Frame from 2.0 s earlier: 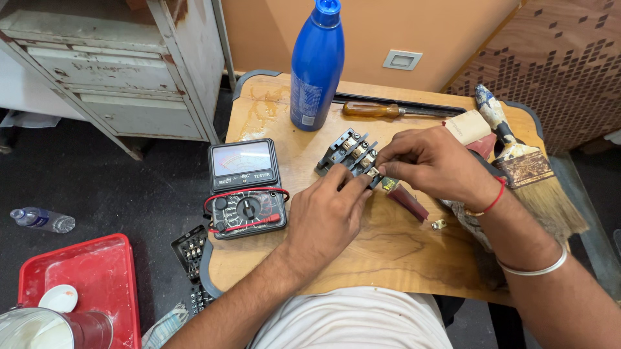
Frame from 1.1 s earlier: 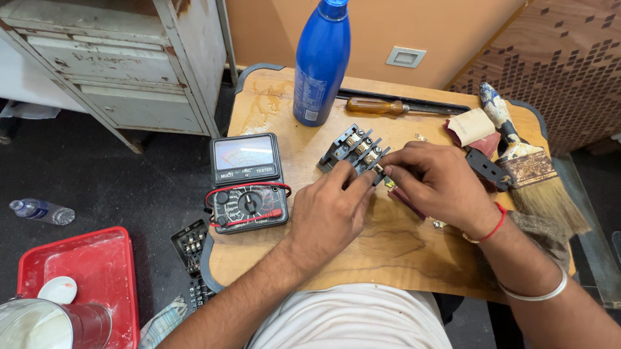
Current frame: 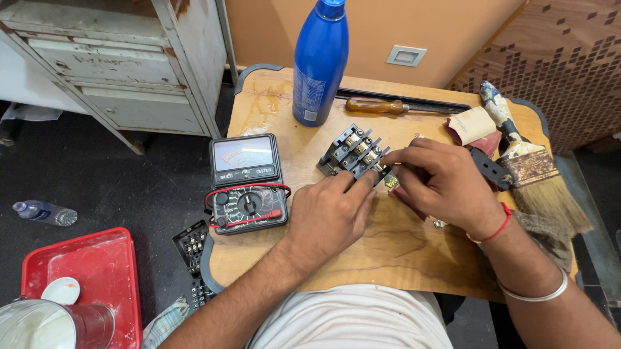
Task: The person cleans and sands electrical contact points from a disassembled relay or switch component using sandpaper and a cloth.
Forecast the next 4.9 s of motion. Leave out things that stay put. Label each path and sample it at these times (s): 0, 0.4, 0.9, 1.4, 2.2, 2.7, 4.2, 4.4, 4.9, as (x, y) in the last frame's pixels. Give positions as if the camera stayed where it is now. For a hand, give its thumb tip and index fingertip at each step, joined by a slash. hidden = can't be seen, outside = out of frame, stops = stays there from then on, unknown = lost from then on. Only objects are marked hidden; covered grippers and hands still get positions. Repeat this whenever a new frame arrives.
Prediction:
small metal terminal screw: hidden hidden hidden hidden (443, 164) (419, 194) (378, 183) (380, 191) (391, 204)
left hand: (374, 197)/(373, 174) (374, 198)/(375, 173) (387, 200)/(386, 172) (393, 205)/(394, 180) (410, 206)/(408, 191) (412, 199)/(422, 204) (366, 191)/(374, 185) (367, 195)/(373, 189) (385, 205)/(389, 209)
right hand: (400, 171)/(387, 162) (432, 152)/(424, 143) (470, 157)/(463, 143) (454, 156)/(450, 142) (455, 171)/(447, 160) (422, 206)/(437, 184) (392, 187)/(392, 173) (386, 203)/(385, 178) (397, 211)/(398, 194)

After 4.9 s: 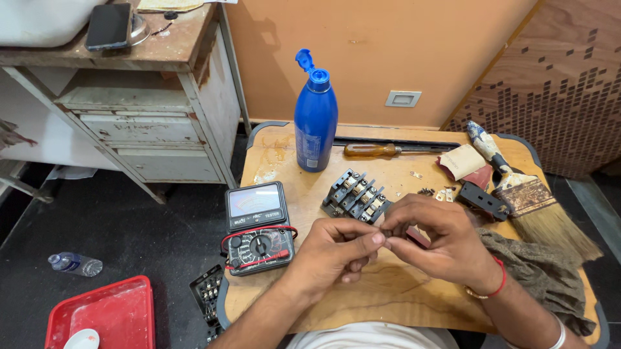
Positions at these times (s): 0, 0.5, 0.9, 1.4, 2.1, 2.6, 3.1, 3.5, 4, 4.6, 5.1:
blue plastic flip-cap bottle: (315, 122) (315, 122) (322, 117) (365, 145) (359, 133) (356, 126) (353, 119) (361, 106) (311, 118) (290, 112) (299, 112)
small metal terminal screw: (384, 236) (413, 199) (414, 191) (419, 195) (429, 176) (423, 176) (421, 175) (431, 174) hidden hidden hidden
left hand: (378, 236)/(384, 241) (321, 144)/(281, 83) (337, 142)/(311, 94) (350, 174)/(377, 118) (354, 157)/(397, 119) (365, 135)/(392, 119) (364, 130)/(394, 117) (376, 125)/(407, 110) (327, 135)/(305, 86) (308, 131)/(281, 83) (340, 163)/(326, 121)
right hand: (390, 242)/(388, 227) (422, 204)/(420, 197) (418, 195)/(419, 189) (421, 197)/(425, 192) (429, 183)/(432, 177) (426, 181)/(432, 180) (423, 180)/(427, 181) (428, 178)/(434, 177) (465, 101)/(459, 113) (414, 137)/(412, 136) (520, 176)/(527, 186)

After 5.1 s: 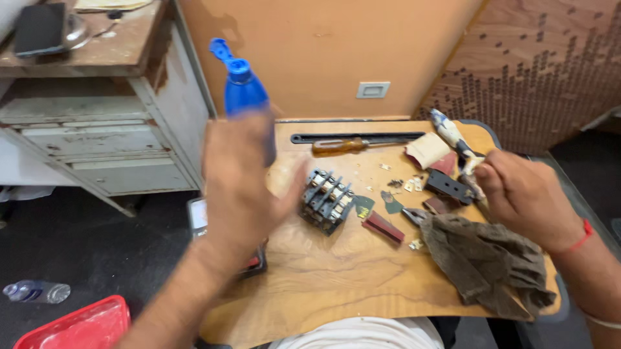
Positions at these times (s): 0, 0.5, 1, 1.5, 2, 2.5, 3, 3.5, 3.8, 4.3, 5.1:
grey-brown cloth rag: (485, 261) (493, 275) (469, 274) (440, 273) (404, 226) (402, 226) (400, 220) (401, 225) (396, 223) (406, 243) (398, 252)
left hand: (295, 168)/(271, 127) (432, 242)/(433, 230) (453, 233)/(467, 232) (426, 221)/(437, 217) (384, 194)/(400, 182) (384, 186)/(399, 182) (393, 187)/(403, 187) (397, 199)/(404, 197) (381, 195)/(393, 189) (390, 210)/(403, 204) (391, 206)/(408, 221)
right hand: (477, 167)/(485, 176) (480, 247)/(476, 234) (467, 237)/(466, 224) (449, 233)/(435, 215) (407, 242)/(419, 211) (416, 239)/(440, 253) (418, 246)/(416, 234) (413, 249)/(418, 220) (408, 251)/(410, 218) (440, 253)/(431, 241) (436, 234)/(441, 221)

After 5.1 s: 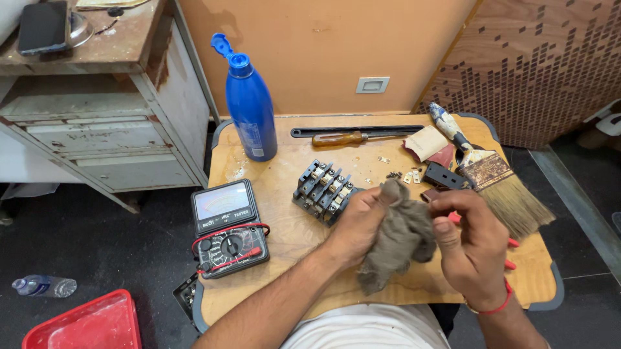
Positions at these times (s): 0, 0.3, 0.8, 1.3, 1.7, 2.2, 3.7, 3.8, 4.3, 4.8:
grey-brown cloth rag: (398, 236) (410, 229) (409, 235) (408, 244) (410, 239) (401, 243) (405, 247) stops
left hand: (391, 194)/(407, 208) (403, 214)/(412, 199) (407, 225)/(411, 214) (410, 227)/(420, 225) (408, 225)/(415, 214) (407, 221)/(410, 214) (410, 225)/(416, 217) (413, 230)/(419, 220) stops
right hand: (434, 217)/(438, 205) (426, 214)/(432, 210) (425, 219)/(428, 203) (424, 229)/(428, 212) (438, 218)/(431, 209) (417, 224)/(415, 209) (426, 224)/(427, 209) (426, 225)/(427, 210) (417, 232)/(419, 216) (424, 229)/(430, 218)

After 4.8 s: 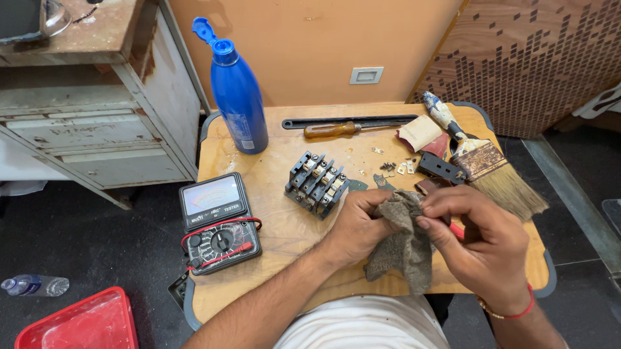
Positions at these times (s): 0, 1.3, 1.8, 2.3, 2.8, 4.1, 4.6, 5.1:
grey-brown cloth rag: (403, 239) (442, 253) (469, 254) (448, 262) (383, 257) stops
small metal terminal screw: hidden hidden hidden hidden (411, 203) (393, 196) (376, 180) (342, 179)
left hand: (411, 225)/(414, 214) (460, 217)/(464, 219) (477, 231)/(488, 225) (443, 262)/(427, 219) (400, 220)/(399, 202) (378, 216)/(386, 208) (344, 218)/(335, 203) (324, 209)/(317, 191)
right hand: (422, 220)/(429, 208) (471, 230)/(470, 198) (491, 228)/(487, 197) (469, 203)/(463, 183) (436, 209)/(430, 195) (401, 217)/(413, 184) (384, 187)/(391, 172) (351, 182)/(354, 175)

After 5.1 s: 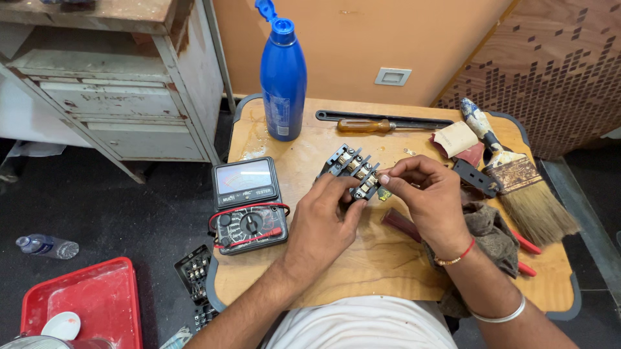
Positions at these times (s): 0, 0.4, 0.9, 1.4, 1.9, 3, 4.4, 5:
left hand: (360, 204)/(356, 185) (361, 204)/(356, 187) (365, 208)/(363, 191) (362, 208)/(360, 192) (357, 217)/(367, 188) (354, 211)/(363, 186) (359, 208)/(353, 192) (359, 210)/(354, 190)
right hand: (387, 181)/(391, 174) (383, 181)/(386, 176) (384, 183)/(386, 180) (381, 186)/(381, 183) (383, 180)/(395, 168) (371, 177)/(372, 152) (377, 193)/(380, 182) (379, 182)/(382, 174)

